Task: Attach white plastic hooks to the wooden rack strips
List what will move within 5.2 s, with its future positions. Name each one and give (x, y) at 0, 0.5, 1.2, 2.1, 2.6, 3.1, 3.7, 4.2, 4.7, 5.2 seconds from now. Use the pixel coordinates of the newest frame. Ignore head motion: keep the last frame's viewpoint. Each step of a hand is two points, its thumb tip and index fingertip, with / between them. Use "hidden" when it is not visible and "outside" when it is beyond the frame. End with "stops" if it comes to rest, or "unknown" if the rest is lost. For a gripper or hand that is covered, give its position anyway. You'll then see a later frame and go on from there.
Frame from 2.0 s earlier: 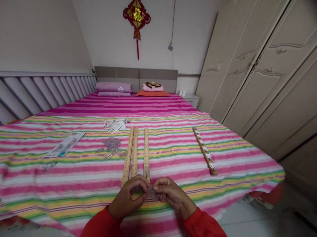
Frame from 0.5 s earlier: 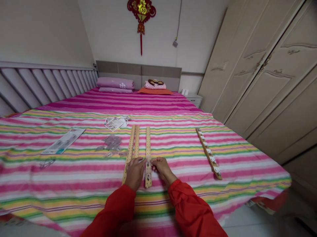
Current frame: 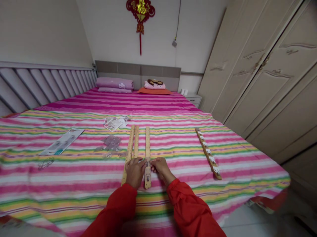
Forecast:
clear adhesive hook: hidden hidden hidden (122, 153) (122, 154) (144, 157) (150, 155) (148, 152) stops
left hand: (145, 164)/(148, 160) (145, 164)/(148, 162) (145, 165)/(148, 160) (121, 155)/(123, 151) (120, 154)/(121, 153) (139, 159)/(139, 158) (142, 157)/(144, 155) (141, 156)/(146, 152) (142, 158)/(148, 152) (143, 160)/(149, 154)

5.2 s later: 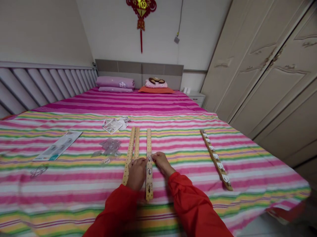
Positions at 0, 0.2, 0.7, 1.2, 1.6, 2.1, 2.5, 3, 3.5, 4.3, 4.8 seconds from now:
clear adhesive hook: hidden hidden (106, 161) (106, 161) (106, 161) (105, 162) (108, 161) (135, 163) (149, 169) (152, 168) (151, 153)
left hand: (144, 166)/(150, 159) (144, 166)/(150, 160) (145, 166)/(149, 161) (145, 166)/(149, 161) (144, 166)/(150, 161) (102, 163)/(100, 162) (105, 165)/(104, 165) (128, 170)/(132, 168) (140, 174)/(145, 173) (142, 171)/(147, 172) (140, 151)/(145, 146)

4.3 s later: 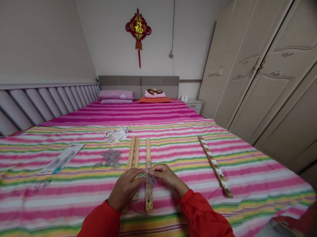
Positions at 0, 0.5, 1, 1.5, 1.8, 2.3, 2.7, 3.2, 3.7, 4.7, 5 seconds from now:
clear adhesive hook: (150, 176) (150, 162) (149, 157) stops
clear adhesive hook: hidden hidden hidden hidden hidden hidden hidden hidden (112, 163) (146, 178) (150, 182)
left hand: (141, 180)/(146, 180) (139, 160)/(145, 155) (141, 161)/(148, 157) (142, 164)/(148, 158) (145, 164)/(149, 159) (145, 165)/(149, 161) (141, 165)/(148, 162) (119, 165)/(116, 158) (114, 165)/(113, 160) (144, 185)/(148, 187) (149, 187)/(153, 190)
right hand: (150, 173)/(148, 175) (152, 157)/(154, 159) (151, 152)/(154, 155) (151, 153)/(152, 156) (151, 151)/(151, 154) (148, 154)/(146, 156) (151, 152)/(149, 150) (155, 153)/(152, 156) (157, 154)/(154, 159) (144, 173)/(142, 176) (149, 183)/(146, 184)

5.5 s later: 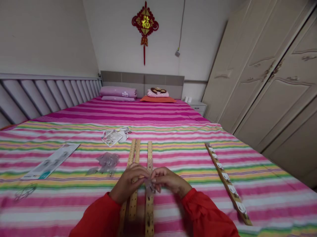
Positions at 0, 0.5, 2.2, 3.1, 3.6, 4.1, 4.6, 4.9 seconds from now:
perforated wooden strip: (150, 178) (150, 178) (150, 178) (150, 184) (151, 218) stops
clear adhesive hook: (151, 185) (152, 154) (151, 156) (151, 178) stops
clear adhesive hook: hidden hidden hidden hidden hidden (109, 171) (109, 175) (122, 179)
left hand: (147, 178)/(150, 177) (150, 153)/(149, 154) (149, 157)/(154, 154) (148, 160)/(144, 154) (147, 178)/(147, 172) (116, 173)/(115, 172) (111, 174)/(111, 176) (122, 181)/(121, 180)
right hand: (153, 182)/(153, 182) (154, 154)/(155, 156) unknown

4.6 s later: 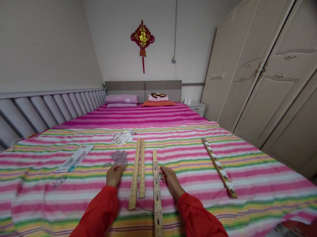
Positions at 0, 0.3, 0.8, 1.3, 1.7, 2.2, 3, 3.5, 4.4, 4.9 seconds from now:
clear adhesive hook: (122, 166) (132, 167) (150, 169) (152, 173) (154, 167) (154, 163) (154, 164) (155, 160) stops
left hand: (124, 165)/(123, 166) (132, 168)/(132, 167) (149, 171)/(145, 171) (151, 172)/(149, 173) (154, 169)/(153, 170) (153, 164)/(152, 165) (152, 167)/(150, 168) (154, 160)/(152, 160) (155, 155)/(153, 158) (155, 158)/(154, 158)
right hand: (162, 166)/(161, 168) (162, 167)/(160, 168) (159, 167)/(155, 171) (154, 175)/(157, 170) (156, 170)/(156, 172) (157, 162)/(157, 165) (156, 163)/(157, 159) (158, 156)/(159, 158) stops

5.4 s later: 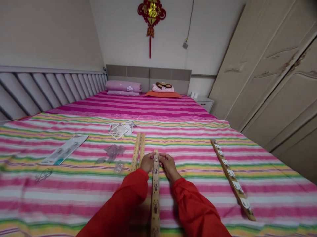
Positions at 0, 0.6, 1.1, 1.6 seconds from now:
right hand: (158, 157)/(159, 155) (158, 157)/(158, 154) (159, 159)/(160, 156) (168, 185)/(167, 182)

